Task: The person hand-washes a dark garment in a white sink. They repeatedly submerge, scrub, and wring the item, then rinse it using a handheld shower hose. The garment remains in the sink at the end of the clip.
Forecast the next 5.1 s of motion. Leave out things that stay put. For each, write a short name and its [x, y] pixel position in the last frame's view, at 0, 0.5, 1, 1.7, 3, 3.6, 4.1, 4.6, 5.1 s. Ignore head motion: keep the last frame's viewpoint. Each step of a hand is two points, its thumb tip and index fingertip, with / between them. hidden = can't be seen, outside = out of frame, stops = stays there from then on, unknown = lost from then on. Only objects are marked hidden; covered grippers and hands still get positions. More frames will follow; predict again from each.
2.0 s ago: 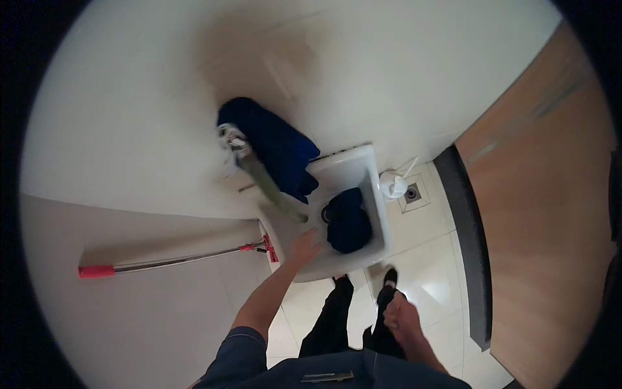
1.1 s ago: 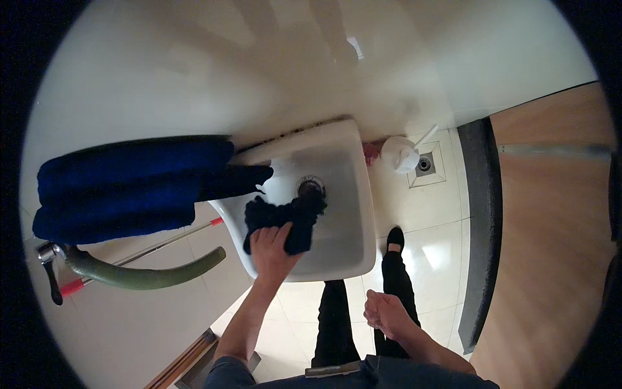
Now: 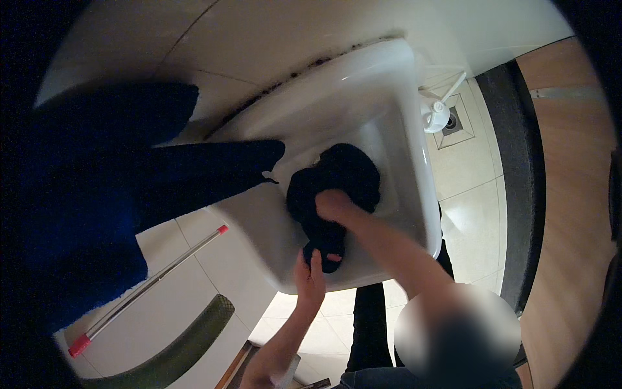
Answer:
dark blue wet garment: [330, 190] [337, 191] [345, 188] [354, 187] [352, 196] [347, 193] [344, 190] [361, 202] [349, 206]
left hand: [308, 251]/[313, 248] [276, 227]/[281, 221] [327, 215]/[318, 196] [324, 220]/[310, 199] [339, 234]/[326, 207] [338, 235]/[328, 214] [327, 249]/[320, 228] [292, 252]/[266, 244] [283, 253]/[264, 248]
right hand: [322, 212]/[326, 207] [333, 217]/[330, 216] [348, 233]/[344, 225] [349, 221]/[341, 212] [334, 211]/[329, 190] [326, 175]/[324, 156] [322, 173]/[325, 152] [388, 232]/[363, 210] [358, 214]/[342, 183]

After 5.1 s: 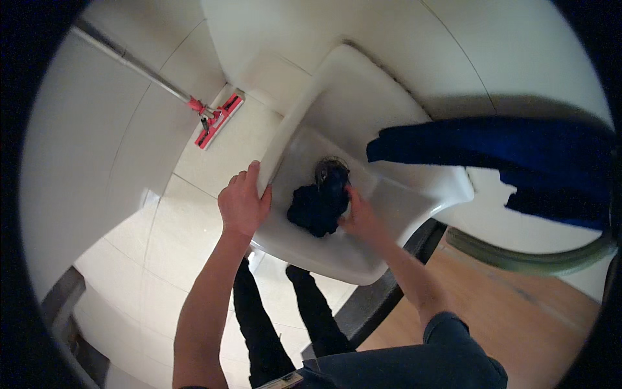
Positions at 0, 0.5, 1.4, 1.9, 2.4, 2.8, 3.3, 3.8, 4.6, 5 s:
dark blue wet garment: [319, 201] [320, 179] [331, 190] [343, 196] [337, 200] [338, 206] [329, 216] [318, 206] [321, 165] [327, 177]
left hand: [267, 187]/[255, 163] [273, 191]/[262, 167] [283, 190]/[271, 166] [280, 188]/[268, 164] [276, 188]/[264, 164] [274, 189]/[263, 168] [270, 190]/[258, 170] [267, 194]/[256, 174] [280, 187]/[270, 165] [275, 187]/[266, 170]
right hand: [334, 215]/[345, 186] [341, 191]/[348, 177] [308, 171]/[321, 154] [314, 196]/[326, 178] [326, 213]/[329, 192] [352, 207]/[361, 186] [327, 240]/[326, 217] [323, 234]/[322, 213] [327, 160]/[337, 149] [347, 194]/[360, 173]

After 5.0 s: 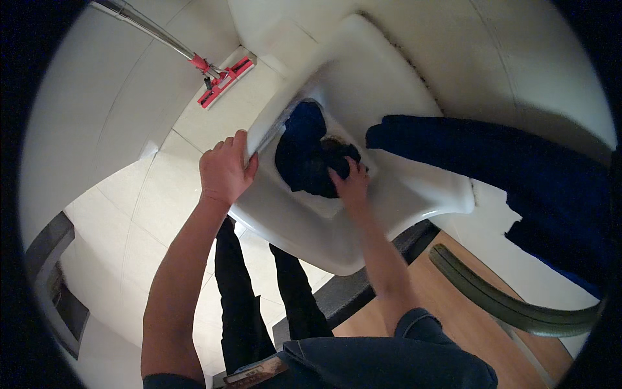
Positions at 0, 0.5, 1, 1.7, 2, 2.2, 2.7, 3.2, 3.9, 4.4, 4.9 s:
dark blue wet garment: [311, 154] [322, 164] [315, 176] [331, 174] [317, 177] [324, 180] [307, 172] [326, 168] [321, 181] [321, 173] [315, 185]
left hand: [252, 157]/[244, 139] [247, 162]/[258, 136] [321, 194]/[337, 191] [333, 190]/[340, 188] [318, 192]/[327, 187] [318, 185]/[327, 180] [313, 202]/[327, 194] [328, 194]/[336, 190] [318, 189]/[338, 193] [323, 201]/[336, 202] [302, 204]/[301, 202]
right hand: [330, 173]/[346, 155] [364, 192]/[375, 181] [320, 191]/[336, 174] [347, 171]/[360, 163] [331, 196]/[342, 183] [357, 195]/[349, 178] [310, 221]/[319, 207] [335, 177]/[345, 174] [328, 255]/[328, 238] [331, 194]/[340, 192] [371, 210]/[372, 197]

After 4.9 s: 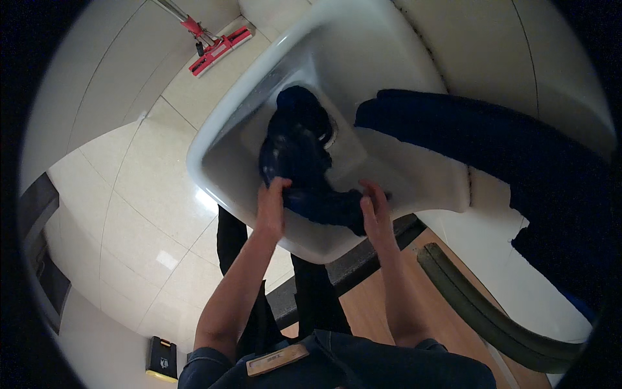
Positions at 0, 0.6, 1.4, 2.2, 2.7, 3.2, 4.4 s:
dark blue wet garment: [301, 162] [320, 176] [323, 157] [320, 181] [302, 194] [285, 175] [295, 164]
left hand: [284, 181]/[284, 180] [329, 269]/[329, 268] [309, 178]/[320, 174] [279, 188]/[273, 178] [234, 227]/[231, 210] [188, 197]/[182, 173] [235, 177]/[235, 157]
right hand: [358, 197]/[361, 183] [391, 214]/[402, 198] [318, 172]/[338, 163] [368, 194]/[368, 175] [384, 210]/[375, 184] [368, 217]/[356, 198] [349, 234]/[351, 210]

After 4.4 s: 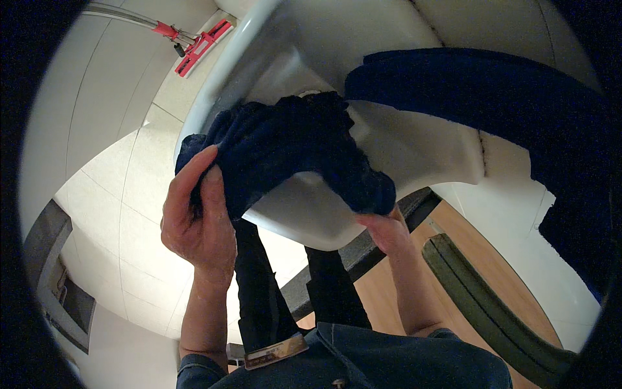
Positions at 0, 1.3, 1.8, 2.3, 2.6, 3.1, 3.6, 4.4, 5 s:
dark blue wet garment: [284, 148] [316, 170] [345, 180] [335, 184] [338, 191] [329, 184] [318, 148] [296, 146] [281, 126]
left hand: [210, 172]/[206, 151] [341, 281]/[365, 267] [338, 229]/[322, 197] [283, 220]/[286, 208] [334, 210]/[308, 185] [360, 291]/[358, 276] [298, 173]/[324, 175] [282, 166]/[298, 162] [262, 119]/[266, 105]
right hand: [356, 216]/[357, 189] [348, 222]/[336, 203] [397, 247]/[375, 212] [393, 228]/[382, 194] [387, 264]/[374, 223] [376, 228]/[369, 201] [314, 231]/[331, 177] [284, 197]/[302, 179] [328, 191]/[338, 150]

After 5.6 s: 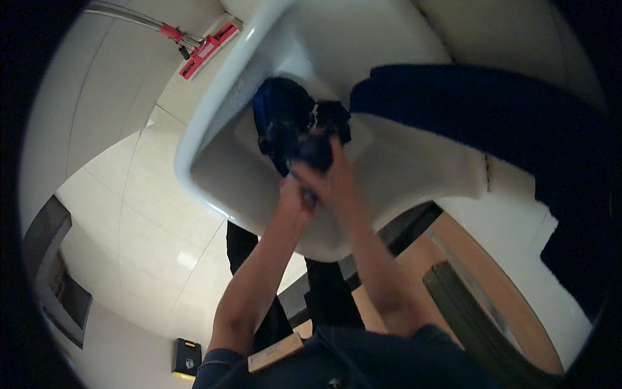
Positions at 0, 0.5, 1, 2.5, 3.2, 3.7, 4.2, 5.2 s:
dark blue wet garment: [298, 131] [293, 139] [280, 137] [314, 162] [312, 172] [311, 149] [317, 149] [323, 163]
left hand: [297, 162]/[306, 159] [273, 175]/[287, 166] [277, 162]/[262, 141] [244, 186]/[256, 168] [293, 161]/[319, 159] [293, 173]/[308, 165] [299, 165]/[309, 163] [351, 221]/[341, 195]
right hand: [295, 169]/[320, 139] [276, 216]/[315, 174] [387, 171]/[392, 161] [389, 186]/[397, 167] [302, 258]/[292, 233] [298, 194]/[313, 180] [301, 157]/[313, 156] [329, 169]/[343, 144]

